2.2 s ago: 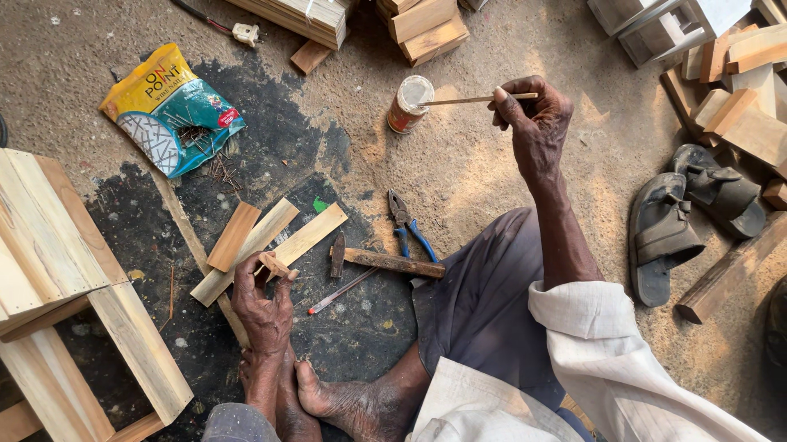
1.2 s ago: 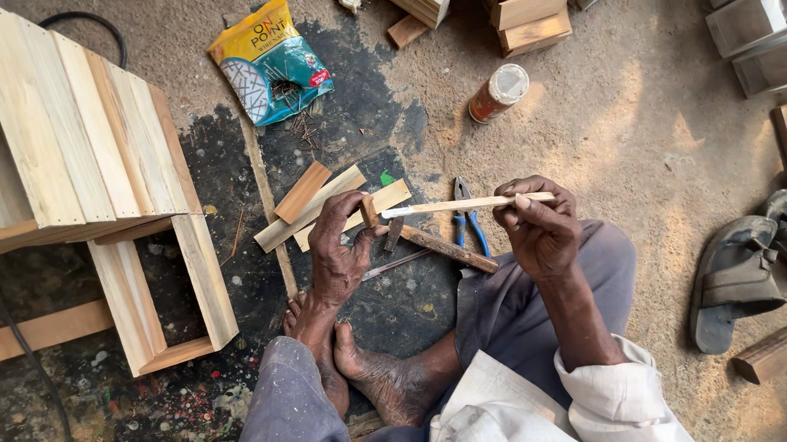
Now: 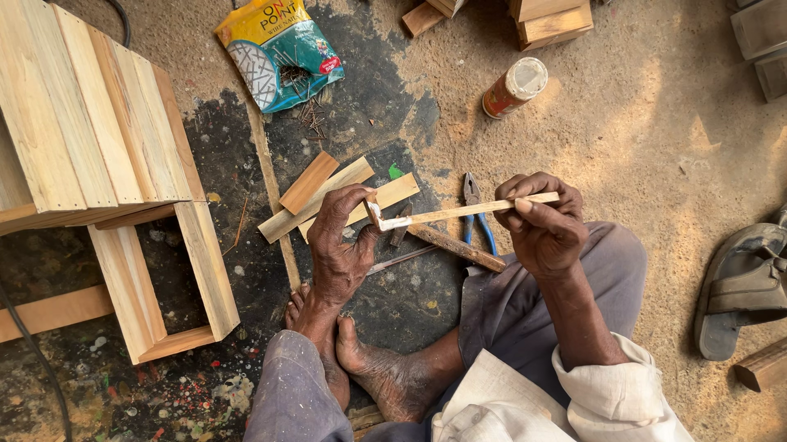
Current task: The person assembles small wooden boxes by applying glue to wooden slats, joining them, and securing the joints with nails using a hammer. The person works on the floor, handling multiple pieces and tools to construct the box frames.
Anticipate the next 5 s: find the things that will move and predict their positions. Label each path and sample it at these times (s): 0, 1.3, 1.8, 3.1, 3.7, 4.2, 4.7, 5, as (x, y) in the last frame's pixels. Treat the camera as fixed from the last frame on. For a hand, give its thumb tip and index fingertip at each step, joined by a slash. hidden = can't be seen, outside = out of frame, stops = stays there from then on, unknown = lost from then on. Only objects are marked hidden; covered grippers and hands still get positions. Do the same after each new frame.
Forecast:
thin wooden glue stick: (469, 210) (467, 204) (489, 195) (502, 141) (532, 82) (532, 85) stops
short brown wooden slat: (374, 211) (375, 211) (377, 212) (370, 218) (370, 230) (370, 238) (408, 260) (428, 234)
left hand: (387, 222)/(372, 192) (390, 225)/(372, 191) (385, 221)/(369, 190) (382, 224)/(368, 194) (383, 243)/(368, 215) (384, 252)/(370, 225) (405, 273)/(393, 242) (409, 245)/(404, 219)
right hand: (528, 202)/(518, 196) (524, 197)/(516, 191) (547, 194)/(539, 191) (558, 161)/(555, 154) (561, 114)/(570, 100) (567, 125)/(592, 108) (415, 294)/(413, 245) (431, 256)/(430, 224)

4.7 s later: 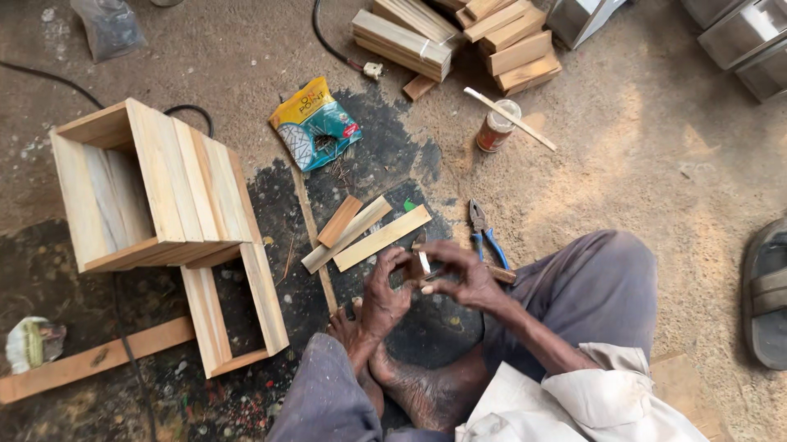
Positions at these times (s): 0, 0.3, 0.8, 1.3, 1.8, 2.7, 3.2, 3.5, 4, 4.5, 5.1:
short brown wooden slat: (418, 264) (435, 243) (462, 214) (428, 214) (407, 221) stops
long pale wooden slat: (382, 238) (382, 238) (377, 239) (364, 254) (360, 247) stops
left hand: (418, 278)/(403, 249) (421, 256)/(413, 233) (420, 224)/(413, 207) (408, 243)/(397, 211) (408, 234)/(394, 199) (404, 234)/(397, 209) stops
right hand: (427, 293)/(420, 251) (438, 259)/(434, 233) (456, 231)/(460, 201) (430, 229)/(425, 201) (413, 229)/(401, 205) (411, 232)/(401, 210) stops

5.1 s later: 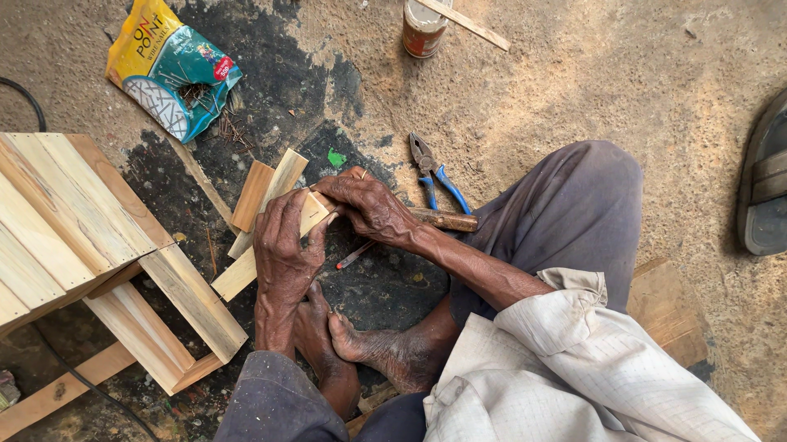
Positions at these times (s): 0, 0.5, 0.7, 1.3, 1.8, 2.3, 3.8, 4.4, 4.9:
long pale wooden slat: (271, 247) (273, 245) (273, 244) (274, 245) (274, 245) (272, 247) (253, 258) stops
hammer with wooden handle: (427, 219) (427, 219) (427, 219) (427, 219) (427, 219) (427, 219) (427, 219) (378, 216) (397, 216)
right hand: (335, 210)/(314, 186) (335, 211)/(317, 186) (335, 211)/(318, 186) (335, 211)/(317, 186) (344, 212)/(318, 187) (337, 211)/(317, 187) (341, 207)/(308, 189) (377, 209)/(343, 177) (413, 237)/(391, 203)

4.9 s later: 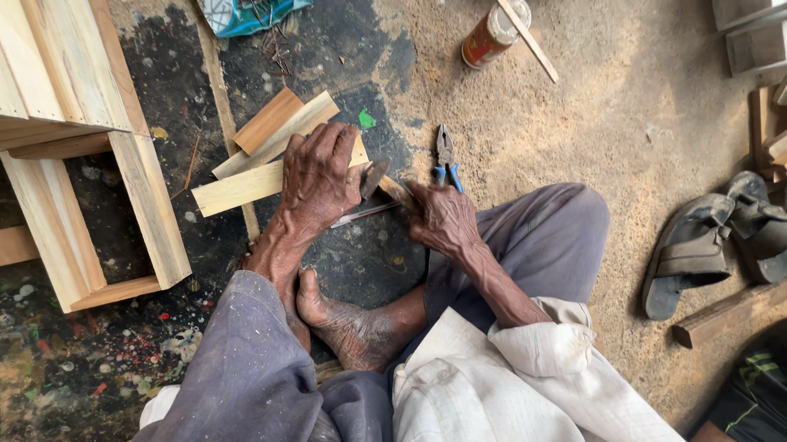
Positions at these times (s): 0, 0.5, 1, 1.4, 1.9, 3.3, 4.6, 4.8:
hammer with wooden handle: (403, 196) (442, 163) (406, 167) (396, 167) (413, 175) (422, 170) (408, 157) (426, 157)
left hand: (358, 167)/(354, 130) (357, 169)/(353, 131) (352, 165)/(352, 133) (356, 151)/(352, 135) (364, 155)/(353, 133) (354, 157)/(354, 130) (352, 161)/(350, 131) (348, 164)/(345, 132)
right hand: (417, 217)/(408, 180) (430, 192)/(468, 136) (416, 191)/(418, 158) (420, 181)/(417, 165) (421, 186)/(422, 166) (425, 185)/(426, 164) (417, 184)/(413, 163) (412, 190)/(428, 155)

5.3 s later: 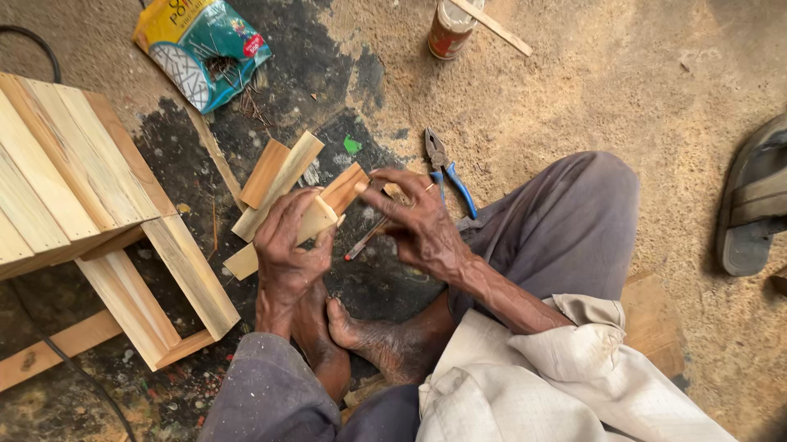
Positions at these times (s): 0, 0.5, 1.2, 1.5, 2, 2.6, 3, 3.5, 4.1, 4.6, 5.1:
short brown wooden slat: (343, 189) (365, 199) (372, 216) (367, 241) (266, 303) (202, 316) hidden hidden hidden hidden hidden
long pale wooden slat: (280, 238) (298, 245) (306, 242) (291, 239) (176, 262) (178, 253) (244, 227) (285, 200) (297, 200) (284, 201) (288, 205)
short brown wooden slat: (264, 173) (264, 173) (264, 173) (264, 173) (264, 173) (243, 164) (357, 172) (350, 162) stops
left hand: (330, 221)/(316, 190) (345, 242)/(331, 208) (358, 246)/(335, 202) (321, 242)/(263, 188) (207, 279)/(165, 250) (202, 282)/(161, 250) (257, 259)/(223, 215) (282, 229)/(265, 185) (295, 227)/(283, 185) (359, 189)/(325, 138) (355, 180)/(333, 149)
right hand: (383, 228)/(361, 193) (397, 248)/(348, 234) (392, 224)/(366, 179) (382, 236)/(364, 221) (281, 274)/(255, 252) (269, 178)/(227, 158) (354, 204)/(344, 156) (351, 181)/(335, 149) (364, 176)/(327, 150) (356, 177)/(330, 148) (364, 176)/(329, 147)

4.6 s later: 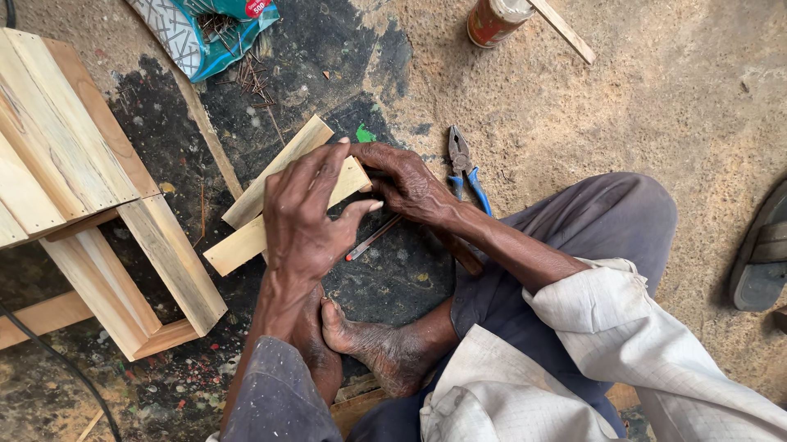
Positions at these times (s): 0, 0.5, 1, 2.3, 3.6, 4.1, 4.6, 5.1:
thin wooden glue stick: (553, 18) (553, 18) (553, 18) (524, 1) (552, 11) (551, 9) outside outside
left hand: (372, 207)/(339, 149) (368, 194)/(347, 158) (363, 196)/(346, 159) (367, 197)/(354, 161) stops
right hand: (368, 187)/(342, 152) (377, 186)/(342, 153) (373, 183)/(345, 149) (556, 53)/outside (547, 7)/(546, 6) (544, 4)/(544, 2) outside outside

